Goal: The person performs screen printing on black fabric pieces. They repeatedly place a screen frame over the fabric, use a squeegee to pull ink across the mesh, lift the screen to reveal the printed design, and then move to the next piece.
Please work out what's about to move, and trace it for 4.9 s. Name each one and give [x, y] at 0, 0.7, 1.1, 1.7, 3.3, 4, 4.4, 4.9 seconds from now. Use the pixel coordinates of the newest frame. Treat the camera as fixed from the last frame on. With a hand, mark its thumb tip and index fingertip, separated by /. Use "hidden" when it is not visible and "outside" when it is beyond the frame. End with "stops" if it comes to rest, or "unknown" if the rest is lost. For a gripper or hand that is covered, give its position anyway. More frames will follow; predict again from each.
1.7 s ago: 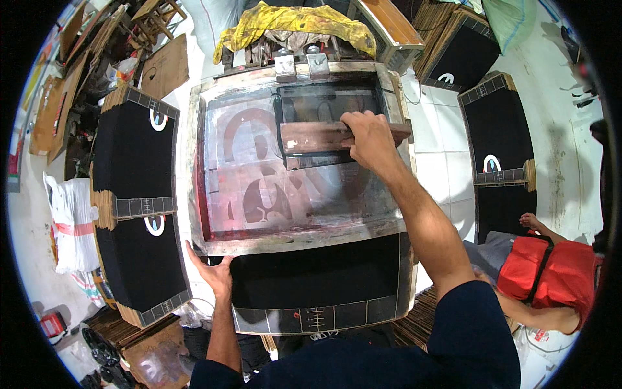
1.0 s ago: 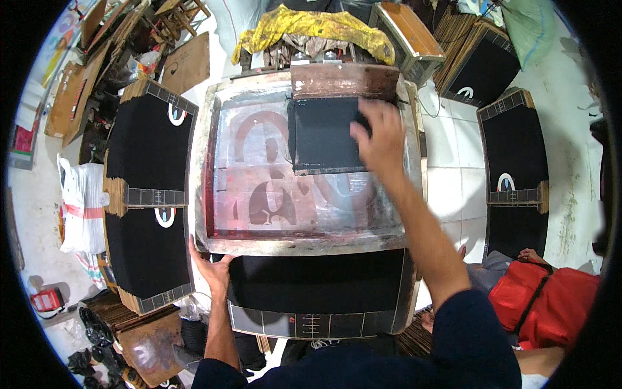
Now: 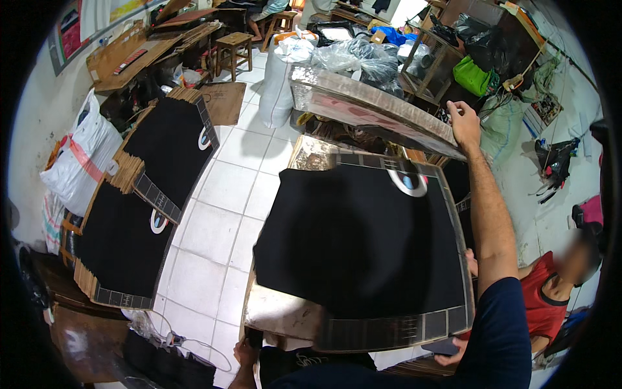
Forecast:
screen printing frame: [374, 115] [378, 111] [383, 116] [385, 119] [332, 213] stops
wooden squeegee: hidden hidden hidden hidden [375, 164] [374, 201] [372, 182] [371, 176]
board with black fabric: hidden [154, 243] [197, 239] [334, 258] [343, 281] stops
left hand: [251, 341]/[247, 340] [70, 299]/[71, 301] [102, 316]/[109, 327] [254, 297]/[233, 294] [244, 246]/[227, 248] [255, 252]/[237, 246] stops
right hand: [449, 102]/[453, 110] [446, 96]/[448, 101] [444, 101]/[444, 106] [442, 104]/[443, 105] [375, 172]/[386, 151] [373, 210]/[373, 198] [372, 189]/[373, 182] [373, 182]/[374, 173]

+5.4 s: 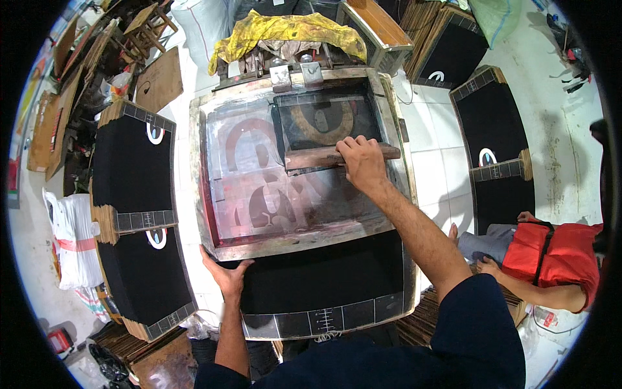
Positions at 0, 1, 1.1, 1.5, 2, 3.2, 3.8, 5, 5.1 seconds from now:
screen printing frame: [299, 163] [296, 166] [297, 165] [290, 179] [252, 21] [243, 15] [254, 18] outside outside
wooden squeegee: [342, 157] [318, 81] [320, 82] [322, 65] stops
board with black fabric: hidden hidden hidden hidden hidden [107, 336] [298, 226] [306, 209] [306, 210]
left hand: [247, 259]/[202, 247] [239, 262]/[190, 251] [238, 261]/[191, 250] [203, 256]/[147, 245] [276, 310]/[272, 306] outside [240, 304]/[224, 299] [248, 291]/[227, 291] [249, 290]/[227, 289]
right hand: [350, 162]/[341, 150] [321, 82]/[314, 61] [328, 86]/[324, 64] [359, 203]/[369, 182] outside outside outside unknown

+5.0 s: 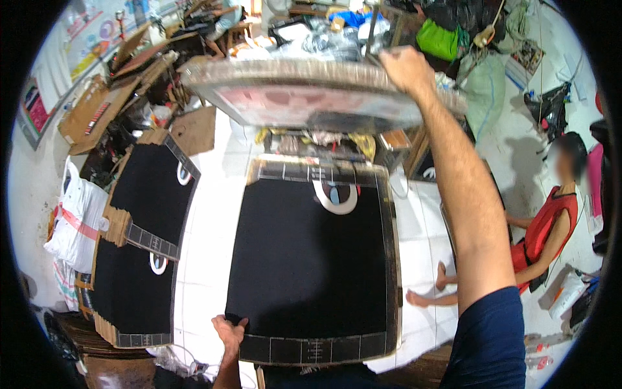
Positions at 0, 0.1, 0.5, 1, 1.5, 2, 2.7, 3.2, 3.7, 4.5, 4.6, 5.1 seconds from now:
screen printing frame: [316, 95] [322, 101] [317, 198] [308, 227] [310, 225] [310, 227] [308, 231] [310, 226] [311, 226] [314, 222] [320, 218] [320, 139]
wooden squeegee: [346, 153] [346, 153] [346, 153] [335, 170] [344, 208] [344, 196] [340, 177] [347, 218] [347, 208] [348, 164] [348, 164] hidden
board with black fabric: [311, 261] [312, 261] [327, 286] stops
left hand: [245, 322]/[225, 318] [247, 320]/[225, 316] [198, 246]/[217, 232] [227, 279]/[212, 279] [235, 275]/[217, 275] [235, 279]/[217, 277] [231, 281]/[213, 280] [255, 287]/[217, 272] [256, 287]/[211, 271] [255, 285]/[213, 265] [255, 280]/[208, 260] [226, 321]/[228, 324]
right hand: [381, 52]/[389, 59] [384, 64]/[389, 71] [371, 217]/[373, 215] [340, 175]/[344, 150] [343, 213]/[344, 200] [344, 202]/[344, 190] [341, 181]/[341, 172] [349, 225]/[346, 218] [349, 216]/[348, 205] [349, 239]/[355, 226] [350, 259]/[357, 247] [392, 104]/[400, 117]

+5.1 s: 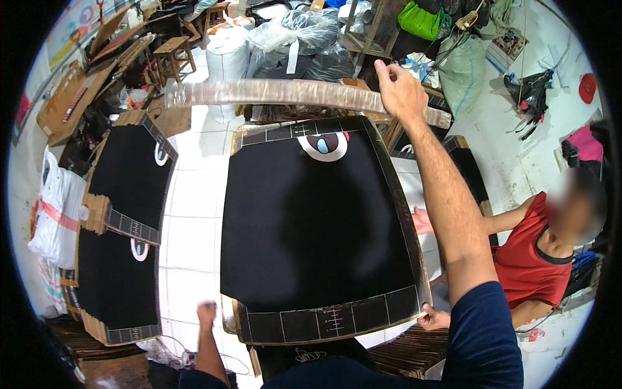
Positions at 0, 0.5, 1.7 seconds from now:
screen printing frame: [306, 97] [298, 74] [298, 79]
left hand: [212, 302]/[215, 306] [247, 344]/[245, 344] [152, 341]/[163, 351]
right hand: [378, 64]/[385, 78] [382, 40]/[389, 52] [380, 46]/[384, 49]

